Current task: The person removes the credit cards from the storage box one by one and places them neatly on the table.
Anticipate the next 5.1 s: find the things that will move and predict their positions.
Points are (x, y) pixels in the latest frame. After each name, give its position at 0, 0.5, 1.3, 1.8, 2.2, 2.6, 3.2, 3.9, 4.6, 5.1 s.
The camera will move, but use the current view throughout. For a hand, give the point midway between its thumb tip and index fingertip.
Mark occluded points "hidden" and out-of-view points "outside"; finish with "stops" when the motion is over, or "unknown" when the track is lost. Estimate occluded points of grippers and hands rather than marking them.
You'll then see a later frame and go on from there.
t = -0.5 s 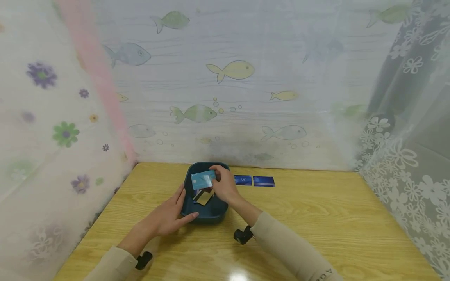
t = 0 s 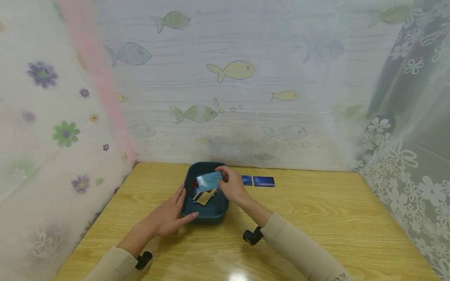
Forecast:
light blue VIP card: (210, 181) (219, 182) (236, 179) (247, 181) (258, 182) (266, 182) (279, 181) (285, 181) stops
right hand: (215, 176) (225, 176) (241, 174) (253, 175) (263, 176) (271, 176) (283, 177) (290, 177) stops

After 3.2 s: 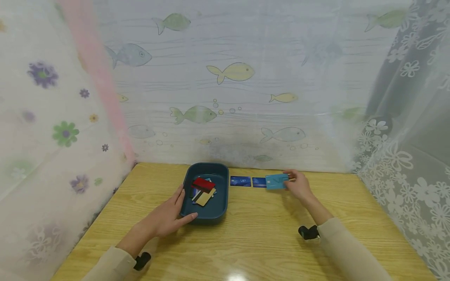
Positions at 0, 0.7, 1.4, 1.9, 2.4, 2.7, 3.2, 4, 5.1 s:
light blue VIP card: (277, 182) (284, 182) stops
right hand: (281, 177) (288, 178) (290, 180) (291, 180) (291, 181) (291, 181) (291, 181) (288, 179) (223, 180)

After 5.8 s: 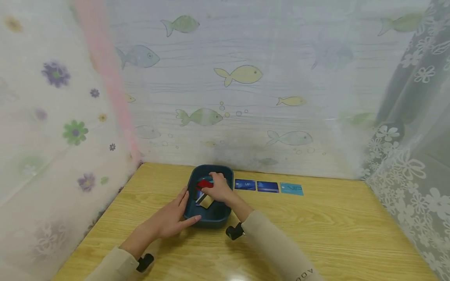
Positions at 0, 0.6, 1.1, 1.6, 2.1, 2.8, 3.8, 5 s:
red card: (206, 186) (205, 186) (206, 186) (206, 184) (205, 184) (206, 183) (206, 176) (211, 176)
right hand: (204, 181) (205, 186) (207, 191) (210, 183) (209, 181) (210, 179) (210, 172) (215, 171)

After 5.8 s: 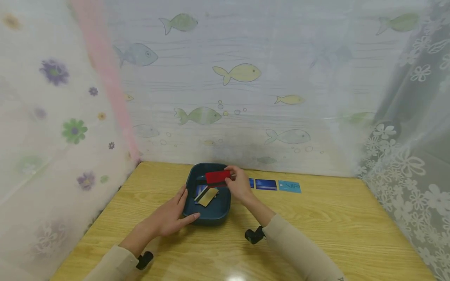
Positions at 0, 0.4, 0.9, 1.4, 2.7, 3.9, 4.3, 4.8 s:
red card: (218, 179) (224, 180) (231, 181) (243, 181) (244, 192) (242, 193) stops
right hand: (223, 174) (229, 176) (237, 177) (249, 178) (247, 190) stops

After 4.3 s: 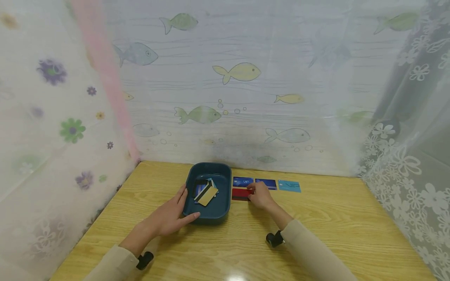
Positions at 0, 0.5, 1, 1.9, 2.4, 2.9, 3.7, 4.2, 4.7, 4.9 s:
right hand: (246, 192) (246, 192) (243, 188) (221, 190) (205, 194) (200, 191) (203, 192) (203, 195) (207, 189) (208, 188)

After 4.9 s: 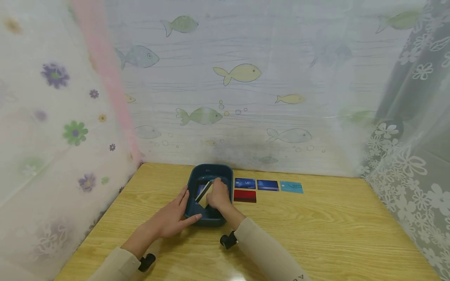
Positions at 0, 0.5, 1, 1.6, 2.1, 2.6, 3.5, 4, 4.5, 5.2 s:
gold card with black stripe: (205, 194) (203, 194) (206, 196) (213, 200) (219, 202) (224, 202) (242, 195) (260, 195) (270, 195) (270, 197)
right hand: (209, 189) (207, 186) (209, 187) (215, 190) (221, 192) (228, 194) (246, 190) (264, 190) (274, 191) (273, 193)

